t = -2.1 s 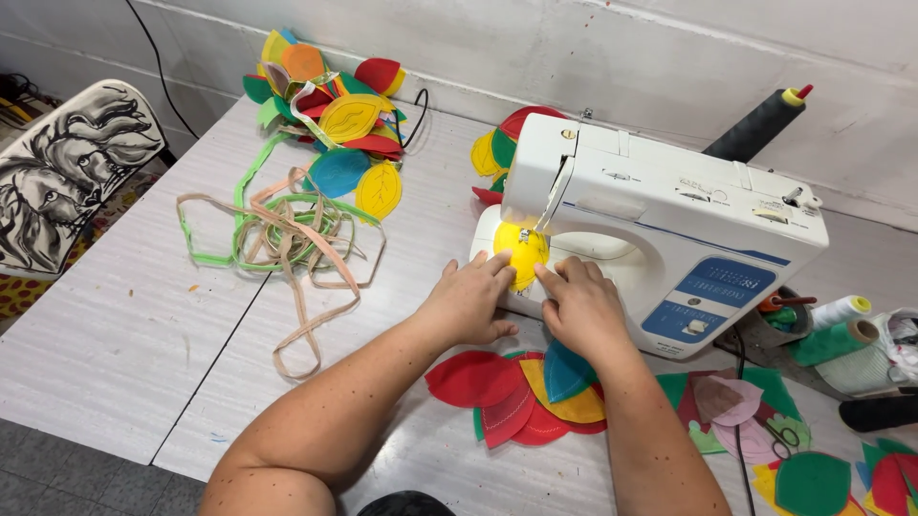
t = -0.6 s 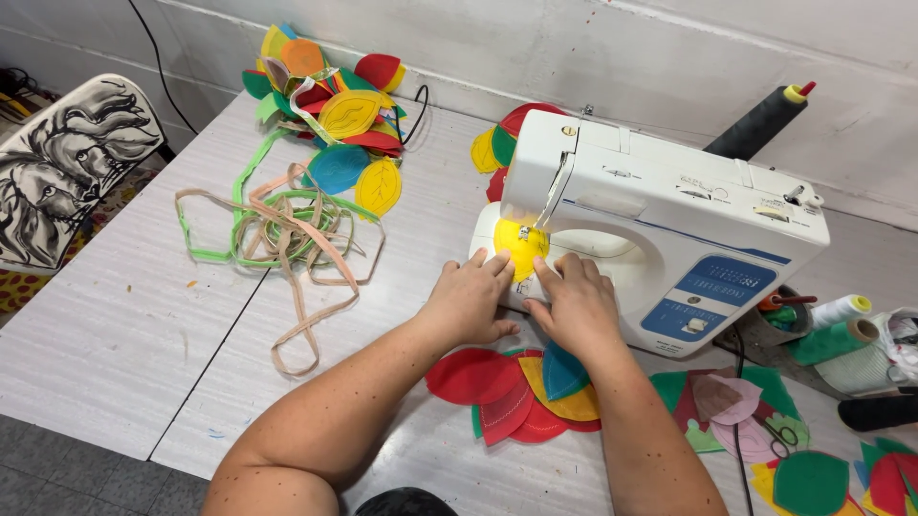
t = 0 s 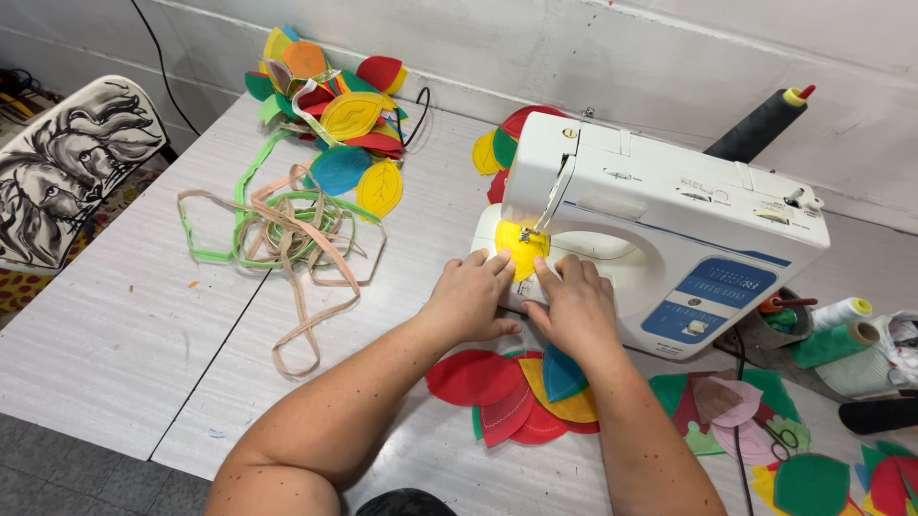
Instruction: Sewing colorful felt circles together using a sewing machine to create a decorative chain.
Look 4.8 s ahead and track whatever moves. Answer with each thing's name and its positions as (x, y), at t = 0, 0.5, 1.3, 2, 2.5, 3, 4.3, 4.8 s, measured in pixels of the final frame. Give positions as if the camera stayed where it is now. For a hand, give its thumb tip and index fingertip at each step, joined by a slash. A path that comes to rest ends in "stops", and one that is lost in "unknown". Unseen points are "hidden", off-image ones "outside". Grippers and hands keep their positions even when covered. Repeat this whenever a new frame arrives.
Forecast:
right hand: (529, 305)/(539, 267) (526, 306)/(539, 265) (520, 303)/(540, 260) (520, 304)/(540, 259) (516, 293)/(533, 258) stops

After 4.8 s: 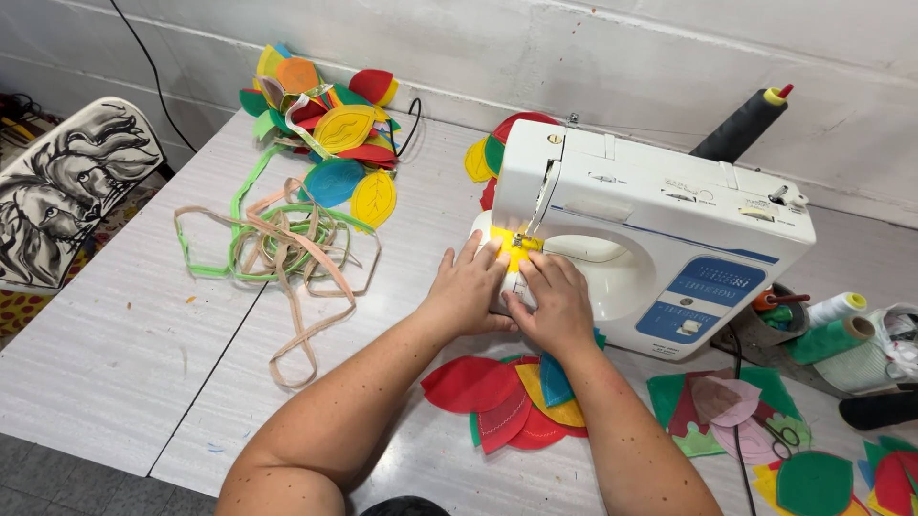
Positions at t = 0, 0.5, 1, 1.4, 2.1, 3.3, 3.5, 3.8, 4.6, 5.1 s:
left hand: (515, 327)/(505, 261) (514, 324)/(505, 260) (513, 323)/(504, 259) (513, 324)/(505, 258) (515, 320)/(504, 257) (507, 306)/(500, 248) (506, 306)/(500, 247) (504, 306)/(502, 244) (480, 200)/(482, 196) (516, 115)/(558, 158)
right hand: (508, 293)/(520, 263) (509, 294)/(521, 264) (509, 294)/(520, 262) (508, 293)/(520, 261) (507, 292)/(518, 258) (505, 291)/(524, 251) (505, 290)/(525, 251) (504, 290)/(527, 250) (503, 290)/(533, 248) (506, 291)/(536, 248)

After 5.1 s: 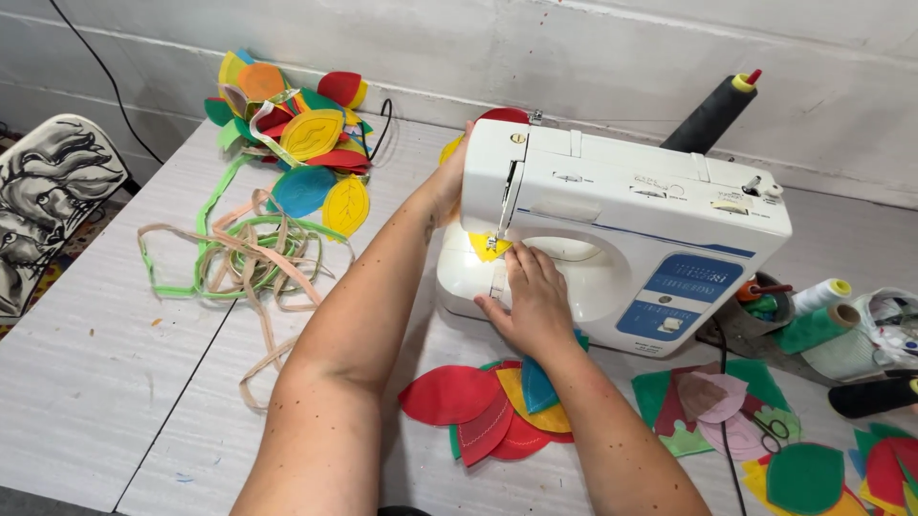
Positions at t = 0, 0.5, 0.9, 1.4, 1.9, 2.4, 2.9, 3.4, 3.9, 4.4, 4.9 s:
yellow felt leaf: (488, 247) (486, 249) (486, 249) (486, 249) (488, 248) (479, 250) (471, 265) (484, 278) (484, 278) (490, 277) (478, 276)
red-topped bunch of felt leaves: hidden hidden hidden hidden hidden (411, 225) (405, 277) (420, 320) stops
left hand: (476, 116)/(526, 157) (473, 121)/(518, 156) (467, 123)/(511, 154) (469, 132)/(509, 158) (456, 187)/(487, 181) (478, 273)/(459, 207) (534, 345)/(527, 312) (420, 165)/(439, 180) (456, 142)/(507, 180) (469, 264)/(474, 259) (474, 273)/(471, 271)
right hand: (480, 297)/(510, 251) (801, 204)/(787, 187) (774, 203)/(747, 206) (799, 183)/(771, 193) (789, 188)/(765, 201) (781, 190)/(761, 207) (778, 193)/(761, 213) (774, 196)/(760, 220) (776, 198)/(765, 226) (841, 210)/(838, 202) (498, 314)/(489, 274)

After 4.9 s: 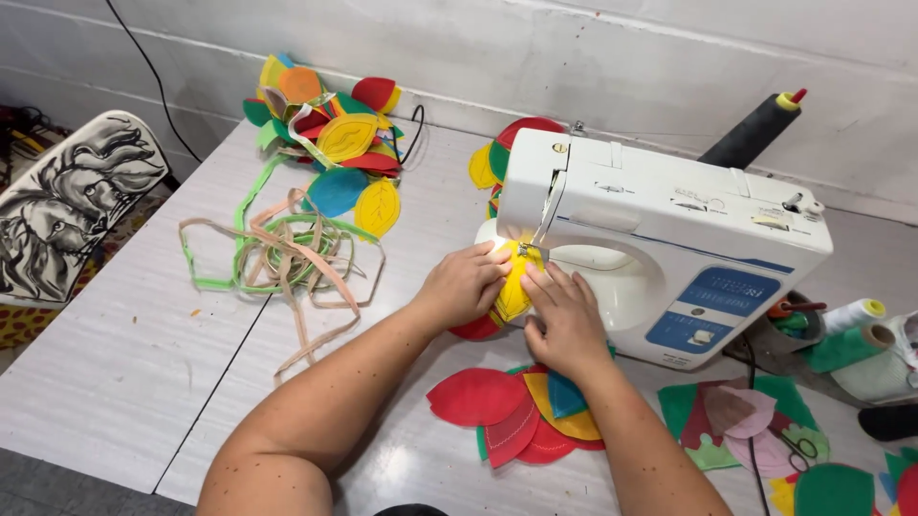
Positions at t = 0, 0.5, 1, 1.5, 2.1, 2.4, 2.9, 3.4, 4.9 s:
left hand: (510, 278)/(506, 275) (500, 276)/(500, 270) (501, 272)/(504, 265) (502, 274)/(507, 266) (503, 274)/(506, 264) (504, 274)/(506, 264) (505, 274)/(509, 260) (508, 277)/(506, 265) (508, 276)/(504, 256)

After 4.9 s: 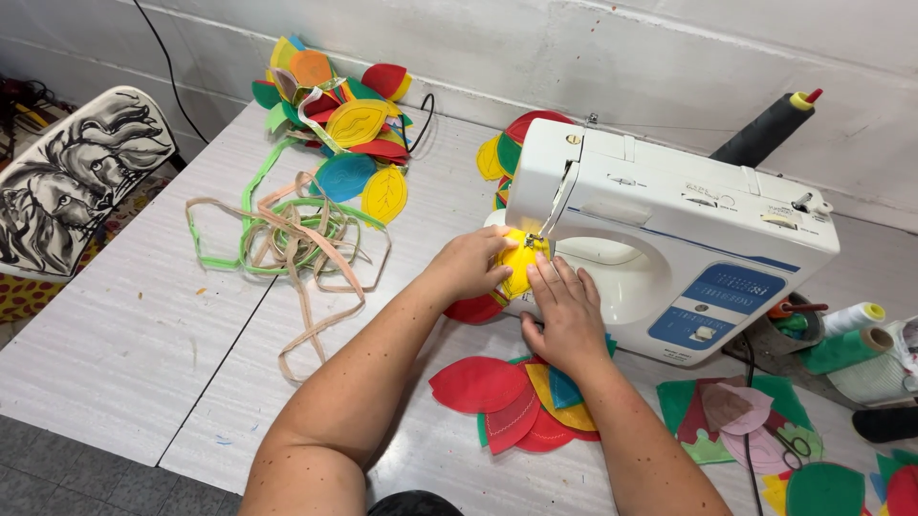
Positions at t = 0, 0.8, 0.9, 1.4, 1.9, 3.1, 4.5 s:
left hand: (514, 266)/(510, 247) (516, 266)/(509, 249) (516, 266)/(509, 249) (517, 266)/(509, 250) (515, 266)/(509, 249) (521, 276)/(512, 242) (516, 285)/(515, 253)

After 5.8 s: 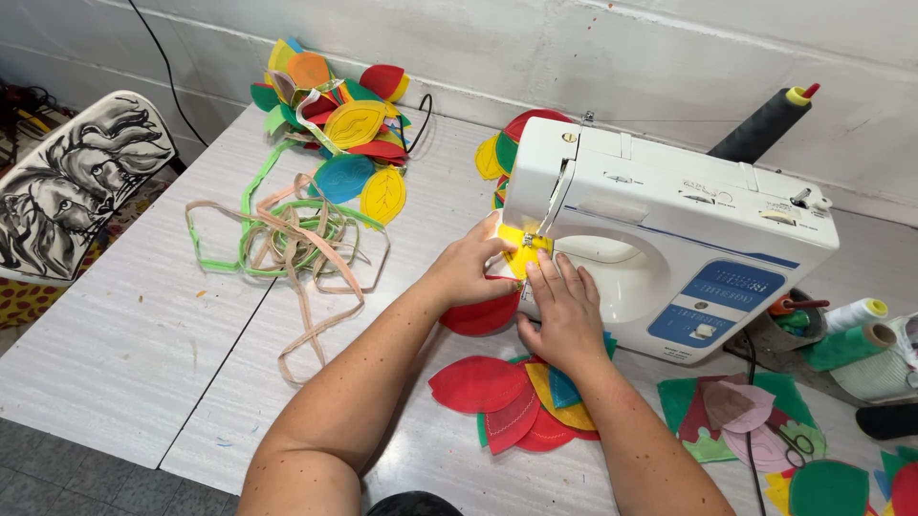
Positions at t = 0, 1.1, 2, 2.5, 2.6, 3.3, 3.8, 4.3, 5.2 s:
red-topped bunch of felt leaves: (482, 312) (487, 314) (491, 315) (494, 315) (495, 316) (498, 314) stops
left hand: (518, 286)/(516, 250) (517, 288)/(518, 256) (516, 286)/(517, 255) (514, 288)/(517, 253) (512, 288)/(516, 254) (513, 288)/(513, 241) (519, 290)/(514, 238) (517, 291)/(519, 249) (523, 268)/(514, 243)
right hand: (519, 315)/(527, 267) (522, 316)/(530, 265) (523, 319)/(529, 265) (525, 321)/(527, 268) (527, 321)/(527, 269) (527, 320)/(529, 266) (524, 320)/(528, 263) (526, 322)/(529, 260) (541, 316)/(542, 249)

